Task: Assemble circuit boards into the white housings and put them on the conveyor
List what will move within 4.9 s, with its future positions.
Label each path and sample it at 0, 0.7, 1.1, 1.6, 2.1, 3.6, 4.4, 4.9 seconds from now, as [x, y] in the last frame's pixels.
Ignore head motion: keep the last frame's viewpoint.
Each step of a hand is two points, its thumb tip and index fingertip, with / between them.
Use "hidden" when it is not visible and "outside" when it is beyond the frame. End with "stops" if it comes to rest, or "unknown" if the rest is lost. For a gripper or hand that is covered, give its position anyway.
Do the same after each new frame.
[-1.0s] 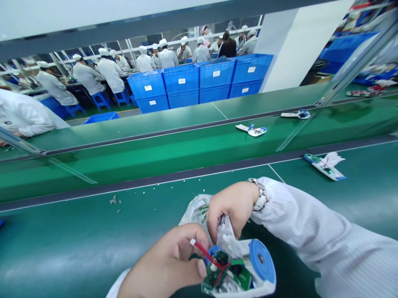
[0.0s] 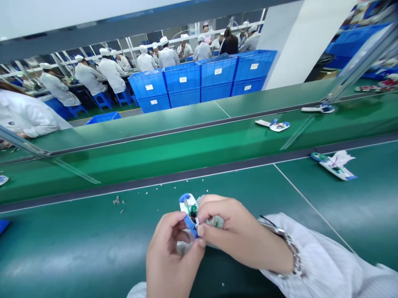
white housing with circuit board: [192, 215] hidden [204, 212] [209, 207] [209, 207] [207, 216] [214, 192] [249, 114]
white housing with circuit board: [334, 165] [334, 165] [334, 165] [334, 165] [334, 165] [334, 165] [334, 165] [344, 147]
left hand: [203, 230]/[188, 215] [213, 242]/[190, 220] [211, 235]/[189, 216] [205, 227]/[184, 211] [202, 225]/[180, 210] [202, 237]/[194, 212] [228, 219]/[200, 186] unknown
right hand: [197, 226]/[202, 238] [195, 225]/[191, 236] [198, 226]/[200, 234] [207, 207]/[210, 221] [206, 209]/[205, 226] [213, 232]/[232, 243] [208, 183]/[215, 191] [317, 151]/[326, 147]

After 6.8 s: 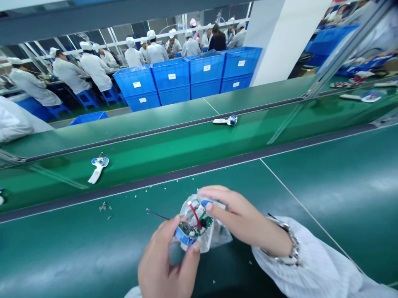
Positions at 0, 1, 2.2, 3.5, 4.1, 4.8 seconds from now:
white housing with circuit board: [195, 223] [196, 236] [201, 233] [218, 127] stops
white housing with circuit board: [98, 168] [98, 168] [98, 168] [98, 168] [172, 173] [193, 220]
left hand: [187, 235]/[178, 219] [194, 242]/[189, 211] [201, 245]/[199, 214] [192, 222]/[194, 199] [164, 199]/[170, 193] [186, 211]/[197, 215]
right hand: [204, 202]/[197, 200] [203, 233]/[219, 248] [212, 234]/[238, 236] [198, 141]/[200, 139] [191, 182]/[194, 181] [215, 229]/[187, 229]

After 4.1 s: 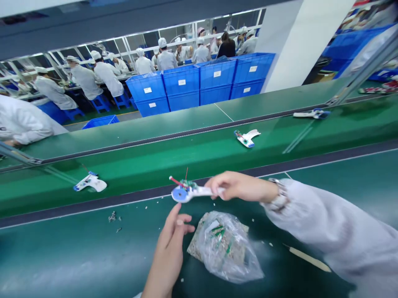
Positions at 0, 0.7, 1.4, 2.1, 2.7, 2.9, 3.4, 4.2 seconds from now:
white housing with circuit board: [194, 191] hidden hidden hidden hidden hidden hidden [242, 224]
left hand: [181, 217]/[185, 208] [215, 243]/[225, 247] [196, 260]/[205, 239] [198, 261]/[206, 237] [220, 268]/[206, 228] [227, 274]/[214, 233] [229, 275]/[219, 236] [217, 246]/[203, 209]
right hand: [210, 198]/[213, 197] [253, 271]/[211, 260] [218, 242]/[207, 227] [221, 250]/[215, 254] [227, 250]/[248, 281] [231, 252]/[258, 283] [237, 255]/[267, 279] [229, 191]/[241, 201]

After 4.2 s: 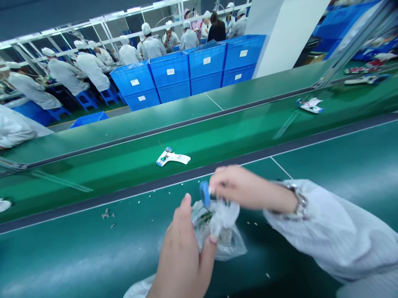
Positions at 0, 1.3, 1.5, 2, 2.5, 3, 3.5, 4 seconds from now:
white housing with circuit board: [218, 209] [263, 121] stops
white housing with circuit board: [173, 157] [214, 230] [203, 249] [202, 258] [210, 268] [205, 268] [224, 265] [220, 268]
left hand: [203, 231]/[190, 198] [190, 230]/[186, 208] [200, 235]/[195, 216] [187, 226]/[190, 212] [179, 218]/[182, 207] [181, 212]/[189, 213] [192, 224]/[191, 215] [202, 256]/[199, 219]
right hand: [214, 179]/[225, 188] [226, 248]/[215, 245] [209, 208]/[210, 207] [210, 280]/[191, 229] [212, 257]/[193, 222] [209, 258]/[199, 259] [206, 228]/[216, 251] [216, 240]/[235, 260]

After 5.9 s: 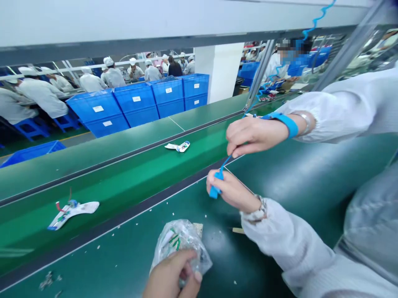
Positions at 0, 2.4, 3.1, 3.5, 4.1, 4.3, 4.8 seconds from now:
white housing with circuit board: hidden [140, 180] [148, 192] [175, 229] [175, 254] [162, 281] [167, 282]
right hand: [206, 176]/[210, 184] [176, 176]/[172, 173] [153, 201]/[155, 205] [196, 263]/[179, 271] [204, 273]/outside [191, 223]/[184, 227] [169, 260]/[180, 276]

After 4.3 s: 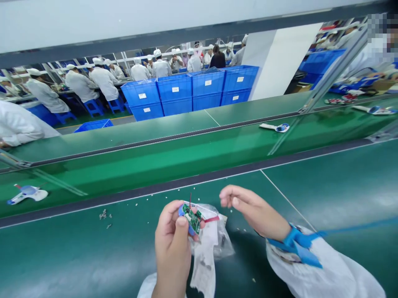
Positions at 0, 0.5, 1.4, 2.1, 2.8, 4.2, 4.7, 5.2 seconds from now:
white housing with circuit board: [203, 238] [213, 237] [215, 225] [213, 229] [206, 217] [220, 137] stops
white housing with circuit board: [29, 195] [29, 195] [29, 195] [29, 195] [29, 195] [29, 195] [95, 185] [107, 178]
left hand: [182, 212]/[181, 203] [184, 216]/[184, 206] [209, 247]/[208, 218] [222, 264]/[205, 217] [200, 225]/[194, 213] unknown
right hand: [227, 206]/[216, 208] [212, 224]/[215, 243] [218, 237]/[238, 246] [218, 242]/[240, 253] [210, 221]/[215, 234] [175, 161]/[176, 159] [136, 176]/[139, 173] [149, 174]/[153, 171]

